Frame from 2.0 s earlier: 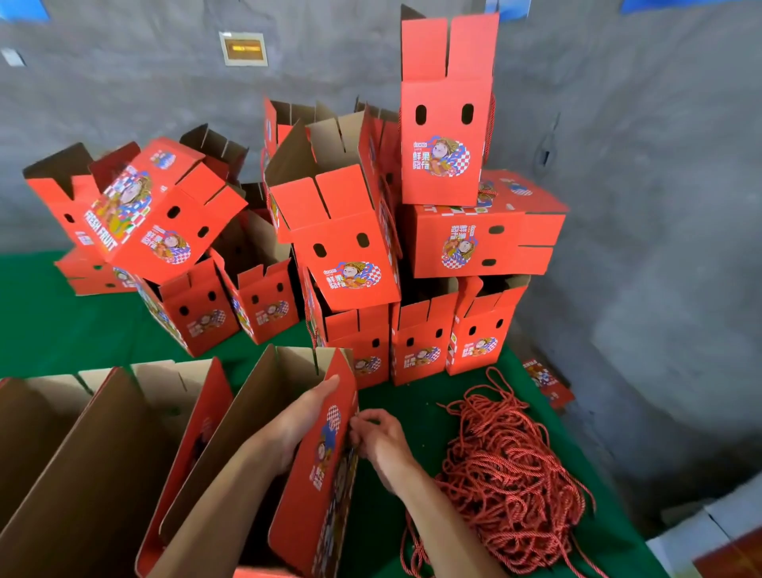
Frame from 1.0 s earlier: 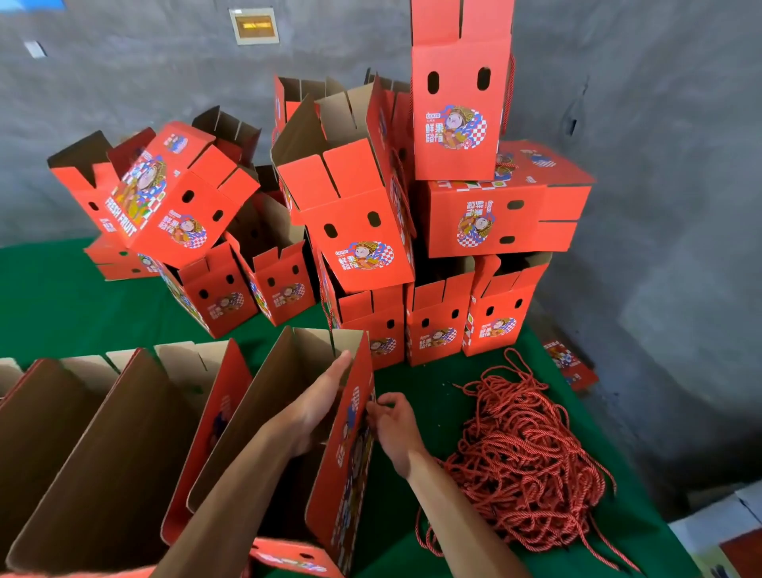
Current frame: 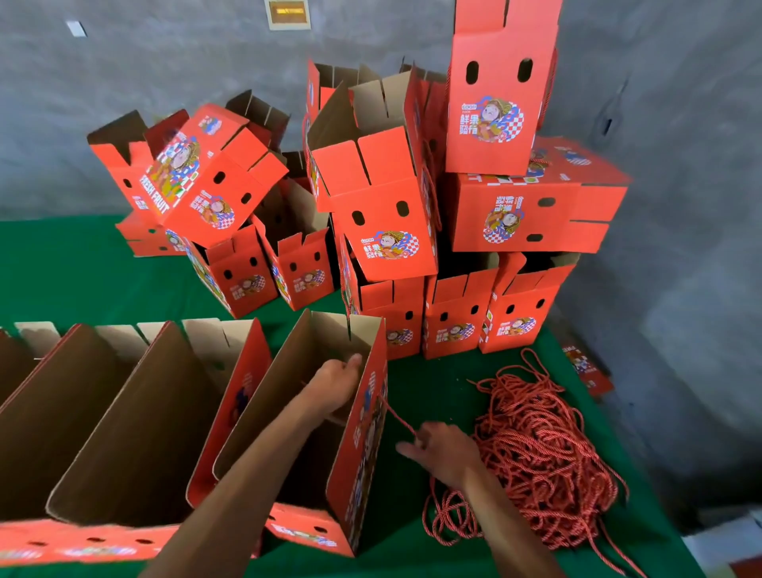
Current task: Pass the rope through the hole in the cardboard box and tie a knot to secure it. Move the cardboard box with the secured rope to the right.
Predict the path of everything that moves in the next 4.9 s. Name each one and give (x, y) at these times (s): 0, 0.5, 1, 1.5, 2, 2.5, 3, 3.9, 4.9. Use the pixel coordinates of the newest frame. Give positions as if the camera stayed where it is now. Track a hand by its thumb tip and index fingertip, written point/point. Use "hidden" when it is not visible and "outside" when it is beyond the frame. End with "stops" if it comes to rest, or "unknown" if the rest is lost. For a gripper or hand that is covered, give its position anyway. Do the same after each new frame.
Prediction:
red cardboard fruit box: (316, 429) (319, 429) (312, 418) (309, 418) (311, 416) (316, 412) (298, 417) (314, 358) outside
short red rope: (401, 420) (418, 387) (401, 440) (385, 416) (368, 424) (371, 438) (353, 393) hidden hidden
left hand: (364, 356)/(362, 383) (369, 427)/(372, 423) (375, 395)/(370, 396) (350, 416)/(352, 421) (344, 405)/(348, 410) (362, 436)/(354, 442) (344, 443)/(340, 443) (330, 344)/(343, 338) outside
right hand: (399, 437)/(423, 454) (431, 393)/(431, 396) (398, 484)/(393, 468) (365, 462)/(376, 468) (365, 433)/(362, 431) (367, 441)/(370, 450) (339, 487)/(349, 416) (317, 448)/(320, 391) outside

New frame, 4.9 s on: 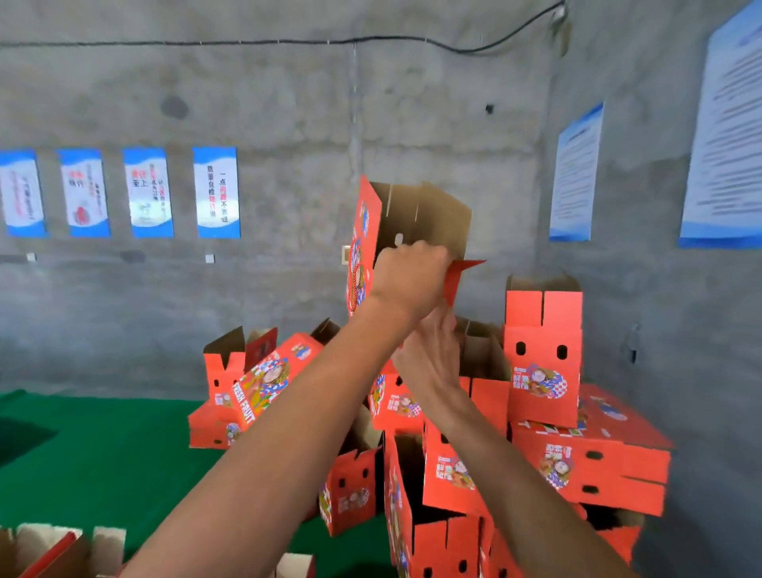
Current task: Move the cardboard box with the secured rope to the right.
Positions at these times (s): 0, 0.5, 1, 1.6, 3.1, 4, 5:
red cardboard fruit box: (402, 244) (475, 255) (440, 293) (369, 314) (417, 312) stops
red cardboard fruit box: (276, 379) (276, 379) (276, 379) (276, 379) (284, 388) (322, 391) outside
left hand: (426, 268)/(435, 263) (451, 274)/(457, 219) (414, 339)/(412, 298) (349, 362)/(332, 325) (327, 378)/(337, 355) (295, 325)/(296, 319) (395, 493)/(401, 514)

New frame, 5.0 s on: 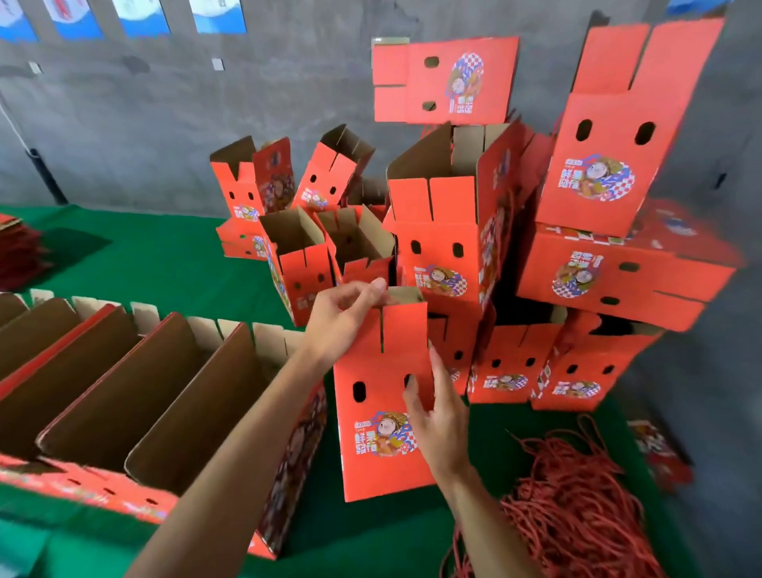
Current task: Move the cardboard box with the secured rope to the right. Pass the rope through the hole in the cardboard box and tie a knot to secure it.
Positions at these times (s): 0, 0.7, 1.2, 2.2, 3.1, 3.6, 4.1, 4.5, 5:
red cardboard fruit box: (383, 393) (361, 424) (355, 440) (350, 445) (349, 452) (346, 449) (343, 445) (350, 446) (352, 446)
short red rope: hidden hidden hidden (423, 439) (418, 480) (425, 446) (444, 457) (458, 462) (449, 483)
left hand: (381, 284)/(387, 304) (418, 386)/(422, 389) (410, 425)/(415, 431) (390, 404)/(399, 409) (400, 375)/(403, 407) unknown
right hand: (413, 377)/(431, 346) (401, 490)/(407, 478) (462, 509)/(485, 539) (423, 431)/(421, 429) (415, 426)/(408, 435) (415, 425)/(405, 444) (468, 490)/(452, 503) (501, 495)/(479, 503) (436, 539)/(455, 546)

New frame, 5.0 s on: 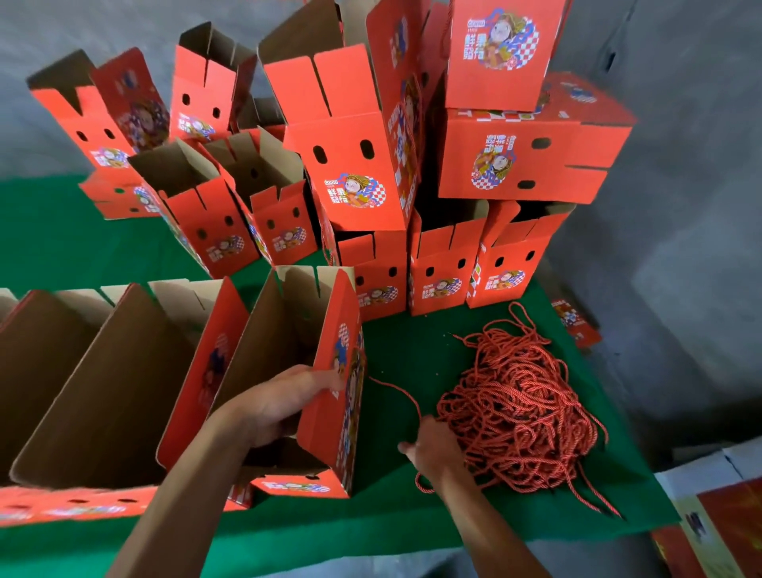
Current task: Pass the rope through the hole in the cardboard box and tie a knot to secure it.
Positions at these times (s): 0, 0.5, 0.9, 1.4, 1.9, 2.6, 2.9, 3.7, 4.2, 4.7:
red cardboard fruit box: (300, 384) (295, 385) (292, 387) (295, 384) (297, 385) (291, 387) (288, 388) (365, 391) (351, 370) (317, 395)
short red rope: (401, 391) (405, 393) (405, 393) (352, 410) (365, 392) (363, 402) (358, 390) hidden hidden hidden
short red rope: hidden hidden hidden hidden hidden hidden hidden hidden (485, 405) (446, 389)
left hand: (354, 384)/(345, 375) (320, 363)/(323, 375) (319, 367)/(325, 378) (313, 369)/(322, 381) (312, 366)/(325, 382) (329, 431)/(325, 421) (291, 372)/(311, 363) (322, 354)/(325, 350) (383, 350)/(380, 347) (370, 359)/(371, 366)
right hand: (398, 441)/(416, 442) (413, 445)/(418, 451) (409, 438)/(420, 448) (353, 412)/(351, 414) (346, 413)/(343, 417) (368, 418)/(375, 423) (443, 432)/(441, 435) (455, 414)/(452, 401) (501, 408)/(498, 411) (414, 404)/(407, 406)

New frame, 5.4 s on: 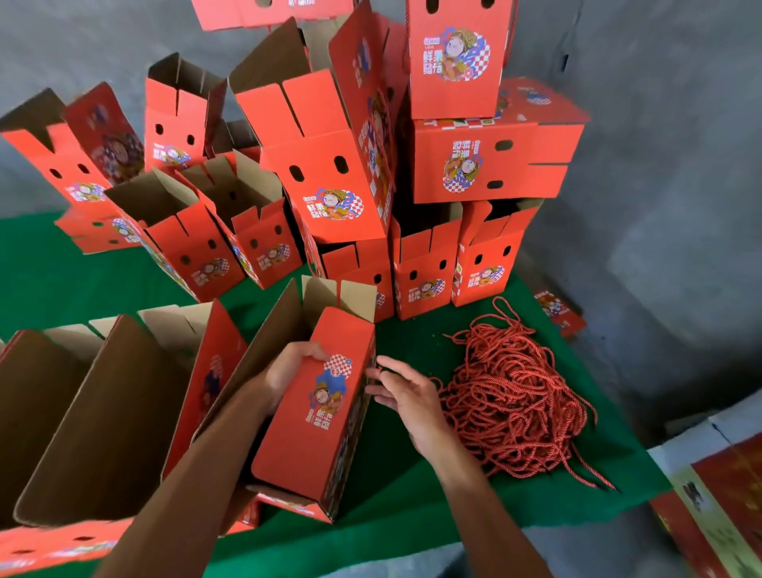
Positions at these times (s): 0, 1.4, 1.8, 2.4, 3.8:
short red rope: (431, 383) (430, 385) (423, 391) (403, 402) (394, 409)
left hand: (330, 361)/(342, 370) (321, 342)/(334, 366) unknown
right hand: (384, 372)/(379, 357) (366, 370)/(363, 364) (358, 368)/(351, 369) (436, 409)/(431, 422) (412, 437)/(421, 429)

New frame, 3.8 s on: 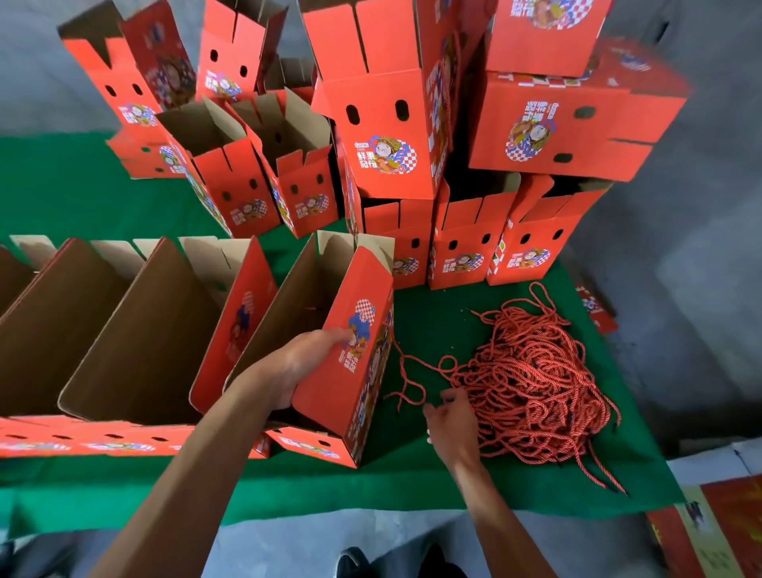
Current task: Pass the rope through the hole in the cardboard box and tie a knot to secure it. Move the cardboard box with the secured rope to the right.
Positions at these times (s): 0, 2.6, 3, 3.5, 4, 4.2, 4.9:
red cardboard fruit box: (321, 352) (325, 350) (326, 352) (322, 314) (298, 259) (297, 256) (292, 203)
red cardboard fruit box: (167, 342) (167, 342) (167, 342) (167, 342) (167, 342) (168, 354) (252, 371)
short red rope: (412, 375) (397, 371) (429, 352) (408, 326) (386, 300) (361, 287) (275, 244)
left hand: (357, 329)/(357, 350) (340, 362)/(347, 354) (284, 319)/(270, 278) (258, 297)/(258, 299) (282, 250)/(290, 265) (251, 259)/(239, 243) (319, 318)/(313, 329)
right hand: (427, 405)/(436, 399) (412, 385)/(415, 382) (484, 361)/(470, 347) (403, 326)/(384, 333) (375, 297)/(356, 307) (349, 286)/(323, 305) (335, 264)/(321, 271)

